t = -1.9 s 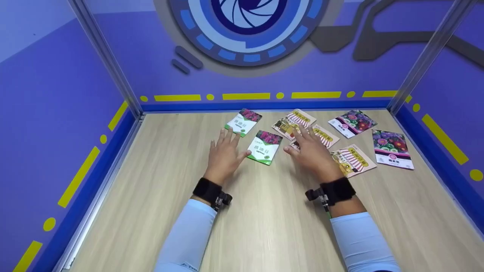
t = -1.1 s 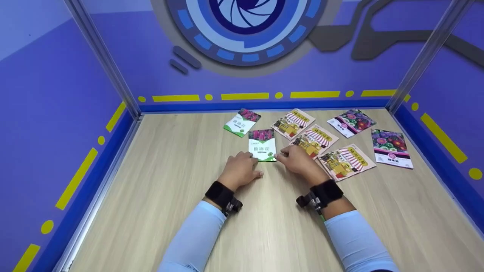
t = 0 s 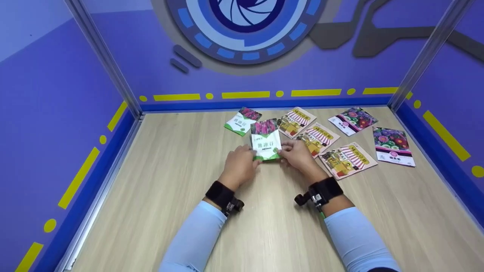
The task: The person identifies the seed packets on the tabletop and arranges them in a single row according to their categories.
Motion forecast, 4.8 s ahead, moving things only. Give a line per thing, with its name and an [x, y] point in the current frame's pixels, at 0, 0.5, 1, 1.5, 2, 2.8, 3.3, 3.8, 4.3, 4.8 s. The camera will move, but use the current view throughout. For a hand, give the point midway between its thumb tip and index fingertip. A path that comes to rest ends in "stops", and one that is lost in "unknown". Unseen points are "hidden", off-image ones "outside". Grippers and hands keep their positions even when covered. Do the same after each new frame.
green and white seed packet: [265, 140] [263, 131] [263, 130] [262, 128] [263, 128] [259, 128] [224, 127] [185, 137] [180, 142] [176, 140]
left hand: [261, 160] [253, 147] [255, 147] [254, 147] [255, 146] [250, 146] [216, 140] [177, 148] [168, 150] [180, 149]
right hand: [281, 151] [279, 147] [278, 146] [277, 145] [279, 144] [277, 145] [278, 158] [279, 166] stops

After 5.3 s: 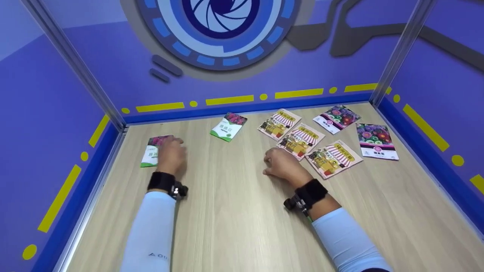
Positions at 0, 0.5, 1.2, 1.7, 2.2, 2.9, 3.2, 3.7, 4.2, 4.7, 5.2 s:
green and white seed packet: [228, 127] [229, 126] [225, 139] [241, 146] [248, 148] [248, 149] [246, 149] [237, 149] [212, 148] [194, 146] [186, 146]
left hand: [187, 148] [232, 146] [242, 161] [256, 173] [261, 175] [250, 170] [249, 170] [238, 170] [219, 163] [203, 159] [196, 159]

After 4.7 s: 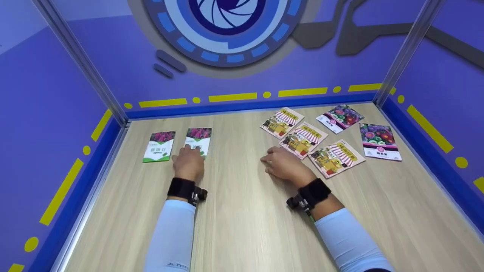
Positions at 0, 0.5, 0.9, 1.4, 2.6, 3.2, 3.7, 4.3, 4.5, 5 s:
green and white seed packet: [197, 142] [189, 143] [187, 143] stops
pink and yellow striped-awning seed packet: [282, 122] [282, 122] [282, 122] [282, 122] [282, 122] [255, 135] [247, 141] [243, 143] stops
left hand: [205, 156] [198, 156] [196, 156] [211, 156] [231, 168] [237, 164] [245, 169] [240, 173] [241, 171] [246, 170]
right hand: [267, 168] [267, 168] [266, 168] [266, 168] [276, 147] [263, 162] [257, 169] [255, 170] stops

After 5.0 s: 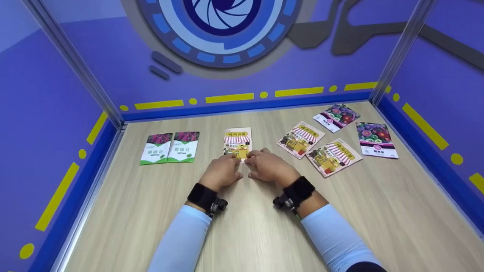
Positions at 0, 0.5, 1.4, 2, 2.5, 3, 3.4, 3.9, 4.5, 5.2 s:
pink and yellow striped-awning seed packet: [237, 144] [234, 144] [217, 143] [210, 143] stops
pink and yellow striped-awning seed packet: [301, 140] [301, 140] [301, 140] [301, 139] [295, 140] [284, 141] [264, 146] [254, 146] [243, 141] [238, 141]
left hand: [244, 171] [241, 171] [224, 170] [217, 168] [218, 165] [232, 164] [248, 169] [253, 173] [244, 168] unknown
right hand: [250, 172] [248, 172] [268, 157] [295, 153] [293, 155] [286, 156] [269, 160] [263, 162] [257, 166] [253, 166]

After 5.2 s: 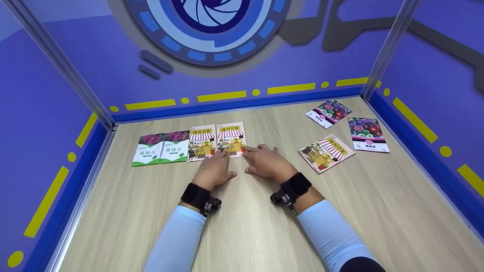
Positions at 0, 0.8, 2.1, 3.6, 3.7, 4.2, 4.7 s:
pink and yellow striped-awning seed packet: [326, 153] [326, 153] [321, 154] [267, 142] [266, 141] [262, 138] [258, 136]
right hand: [247, 164] [246, 164] [321, 162] [279, 163] [279, 163] [272, 162] [270, 162]

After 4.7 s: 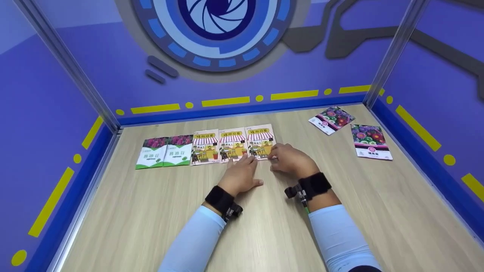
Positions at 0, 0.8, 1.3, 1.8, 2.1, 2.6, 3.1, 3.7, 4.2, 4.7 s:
purple flower photo seed packet: [332, 120] [332, 120] [326, 120] [305, 133] [292, 137] stops
purple flower photo seed packet: [371, 142] [371, 142] [371, 142] [371, 142] [371, 142] [371, 142] [371, 142] [370, 142] [357, 136] [323, 132]
right hand: [272, 167] [309, 138] [312, 141] [300, 153] [292, 154] [290, 155] [297, 148] [342, 148] [344, 156] [317, 146]

